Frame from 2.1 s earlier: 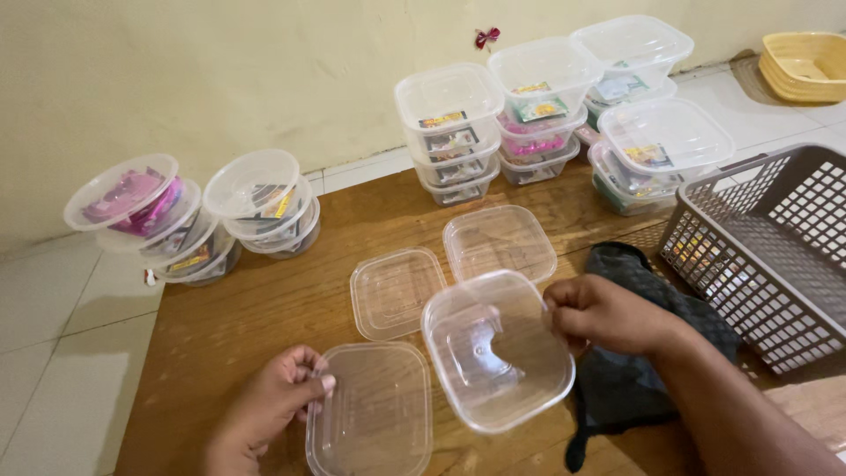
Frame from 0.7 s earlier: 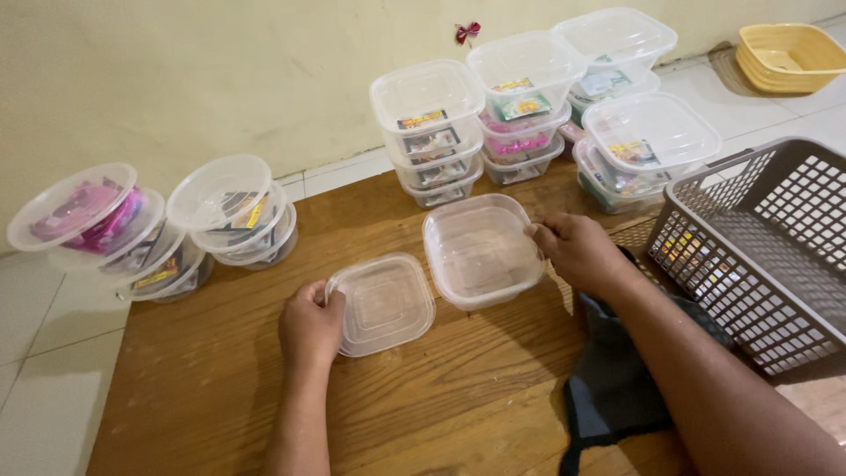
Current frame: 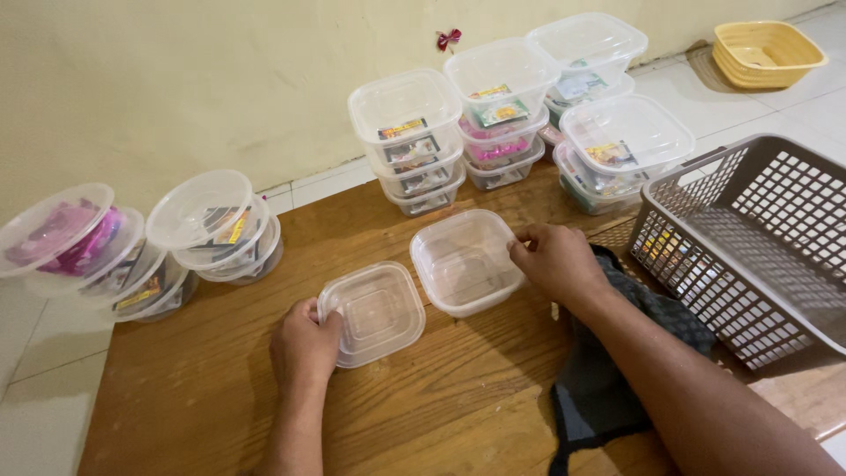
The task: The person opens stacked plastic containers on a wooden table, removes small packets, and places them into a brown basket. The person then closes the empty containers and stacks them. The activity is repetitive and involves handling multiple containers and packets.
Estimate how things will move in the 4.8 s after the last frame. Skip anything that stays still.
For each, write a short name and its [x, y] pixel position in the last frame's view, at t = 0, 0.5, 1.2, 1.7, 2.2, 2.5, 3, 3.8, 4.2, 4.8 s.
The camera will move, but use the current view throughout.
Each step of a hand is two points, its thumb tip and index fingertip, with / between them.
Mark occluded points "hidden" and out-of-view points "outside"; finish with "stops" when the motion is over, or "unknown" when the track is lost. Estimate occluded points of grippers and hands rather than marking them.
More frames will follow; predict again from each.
clear square plastic container: [623, 147] [623, 147] [623, 147] [623, 147] [619, 146] [633, 140] [486, 385] [467, 405] stops
clear square plastic lid: [627, 134] [627, 134] [627, 134] [627, 134] [625, 132] [639, 124] [486, 377] [464, 397] stops
black and yellow packet: [611, 155] [611, 155] [611, 155] [611, 155] [616, 152] [631, 152] [487, 407] [484, 423] stops
left hand: [336, 312]/[321, 304] [338, 313]/[319, 304] [366, 272]/[344, 261] [560, 184]/[540, 170] [589, 164]/[579, 151] [595, 160]/[586, 154] [417, 378]/[423, 386] [473, 365]/[436, 343] [498, 365]/[439, 309] [508, 383]/[447, 327]
right hand: [512, 245]/[518, 240] [513, 244]/[520, 242] [535, 205]/[549, 203] [667, 129]/[676, 129] [680, 136]/[681, 129] [707, 136]/[714, 106] [552, 332]/[546, 342] [506, 356]/[481, 349] [503, 354]/[471, 345] [501, 358]/[472, 355]

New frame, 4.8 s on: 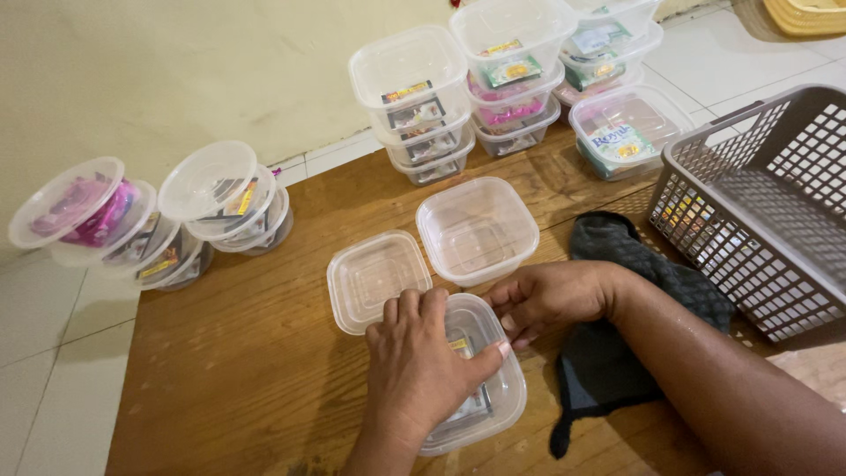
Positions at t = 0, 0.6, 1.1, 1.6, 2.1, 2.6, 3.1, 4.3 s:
left hand: [505, 356]/[445, 299] [520, 356]/[453, 308] [515, 346]/[457, 293] [486, 321]/[459, 300] [482, 316]/[458, 306] [481, 314]/[454, 298] [475, 315]/[454, 300] [477, 308]/[440, 307]
right hand: [501, 331]/[472, 328] [501, 336]/[473, 336] [500, 325]/[473, 329] [499, 316]/[477, 325] [501, 341]/[490, 342] [514, 358]/[479, 339] [515, 372]/[466, 340] [521, 369]/[460, 318]

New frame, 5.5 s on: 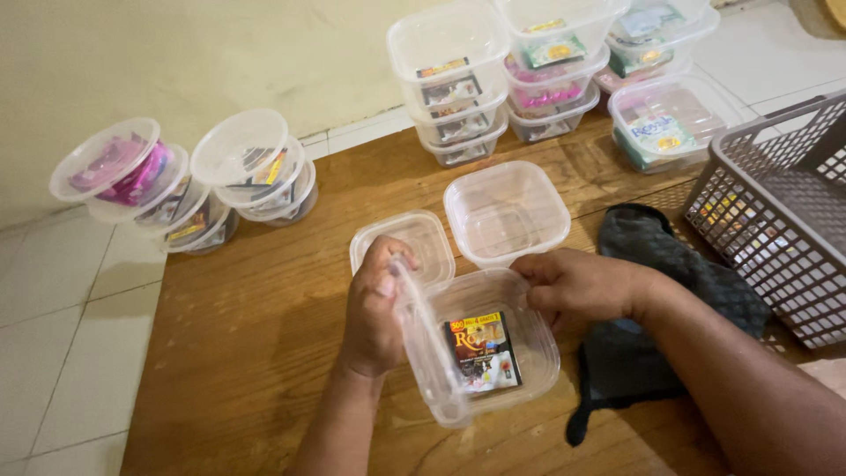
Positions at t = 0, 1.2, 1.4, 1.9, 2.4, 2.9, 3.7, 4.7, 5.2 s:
clear square plastic container: [489, 341] [509, 331] [517, 331] [518, 330] [517, 331] [518, 348] stops
clear square plastic lid: [427, 341] [391, 369] [395, 377] [396, 383] [398, 381] [413, 392] stops
black and yellow packet: [481, 353] [481, 353] [481, 353] [481, 353] [481, 353] [481, 353] [493, 341] [492, 313] [497, 310]
left hand: [389, 277]/[408, 270] [345, 318]/[367, 311] [352, 347]/[372, 322] [378, 348]/[388, 323] [390, 340]/[394, 319] [452, 336]/[446, 285] [458, 348]/[449, 287] [473, 322]/[465, 322] [456, 301]/[450, 293]
right hand: [530, 302]/[510, 294] [546, 283]/[567, 296] [550, 281]/[568, 291] [549, 279]/[570, 283] [547, 279]/[572, 282] [522, 303]/[525, 288] [532, 365]/[511, 310] [514, 327]/[509, 306] [509, 296]/[515, 294]

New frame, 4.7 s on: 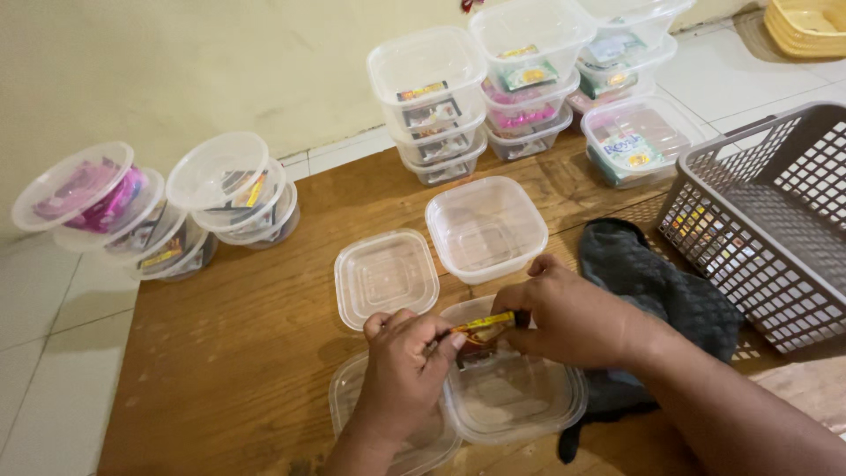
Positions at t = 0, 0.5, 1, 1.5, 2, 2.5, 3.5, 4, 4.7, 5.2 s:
black and yellow packet: [481, 333] [474, 323] [494, 302] [645, 234] [781, 181] [732, 214] hidden hidden hidden hidden
left hand: [461, 339]/[452, 340] [443, 319]/[436, 311] [472, 290]/[467, 279] [606, 222]/[595, 206] [713, 218]/[713, 178] [735, 227]/[720, 192] [632, 237]/[661, 208] [417, 350]/[420, 336] [367, 420]/[333, 359] [348, 397]/[332, 367]
right hand: [501, 343]/[495, 322] [495, 312]/[500, 309] [515, 292]/[509, 283] [666, 226]/[662, 218] [799, 172]/[790, 174] [732, 214]/[725, 209] [750, 194]/[741, 168] [578, 312]/[570, 287] [554, 363]/[561, 357] [550, 345]/[553, 350]

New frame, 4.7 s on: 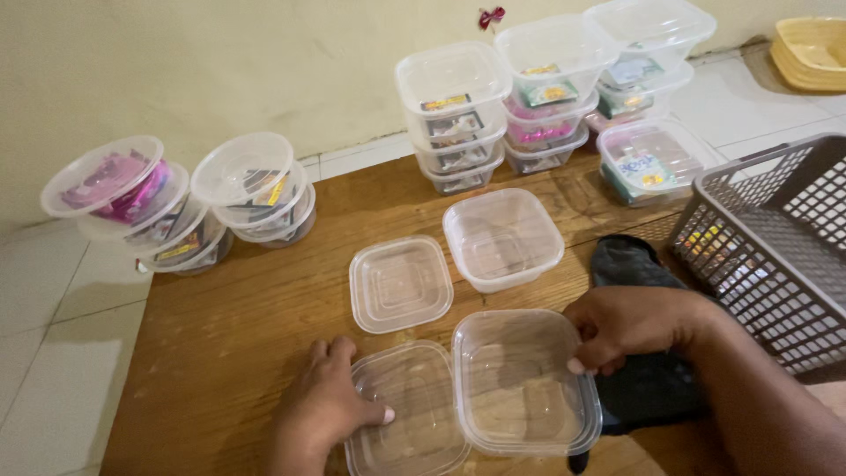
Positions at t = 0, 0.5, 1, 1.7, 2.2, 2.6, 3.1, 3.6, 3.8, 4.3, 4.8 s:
clear square plastic container: [525, 381] [527, 390] [528, 348] [509, 208] [502, 227] [500, 233] [496, 234] [506, 235] stops
clear square plastic lid: [407, 411] [400, 408] [380, 394] [385, 277] [394, 281] [399, 284] stops
left hand: [385, 420]/[351, 359] [363, 398]/[348, 367] [342, 356]/[337, 343] [343, 265]/[326, 254] [353, 272]/[337, 263] [361, 274]/[344, 264] [363, 279]/[345, 266] [390, 252]/[369, 238] [523, 214]/[511, 200] [627, 185]/[615, 171] [629, 171]/[611, 173]
right hand: [571, 368]/[577, 364] [567, 351]/[569, 357] [567, 302]/[556, 302] [555, 188]/[551, 195] [547, 202]/[547, 199] [542, 209]/[544, 203] [535, 208]/[533, 203] [552, 192]/[561, 180] [598, 135]/[604, 142] [672, 152]/[684, 146] [674, 154]/[696, 160]

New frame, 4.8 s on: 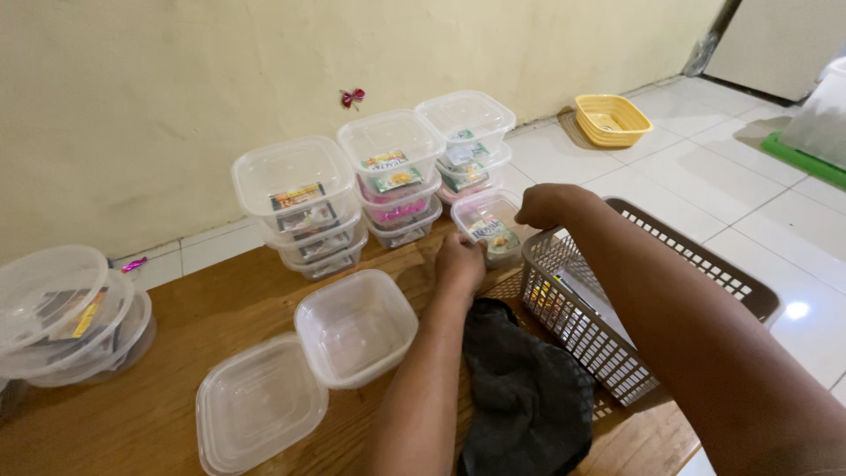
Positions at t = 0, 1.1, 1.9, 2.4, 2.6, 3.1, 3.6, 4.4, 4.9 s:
clear lidded container with green Royale packet: [493, 226] [400, 282] [395, 344] [353, 421] outside outside outside outside outside
brown plastic basket: [615, 304] [615, 304] [657, 320] [653, 309] [652, 308] [598, 306] stops
left hand: [484, 241]/[471, 243] [376, 302]/[364, 300] [350, 361]/[345, 355] [306, 439]/[305, 430] outside outside [334, 469]/[305, 433] [381, 439]/[342, 417] [381, 436]/[348, 413]
right hand: [521, 219]/[539, 222] [472, 283]/[463, 261] [514, 289]/[514, 281] [527, 284]/[512, 271] [522, 282]/[512, 265] [412, 401]/[428, 397] [394, 423]/[385, 427] [400, 431]/[376, 435] [410, 437]/[372, 436]

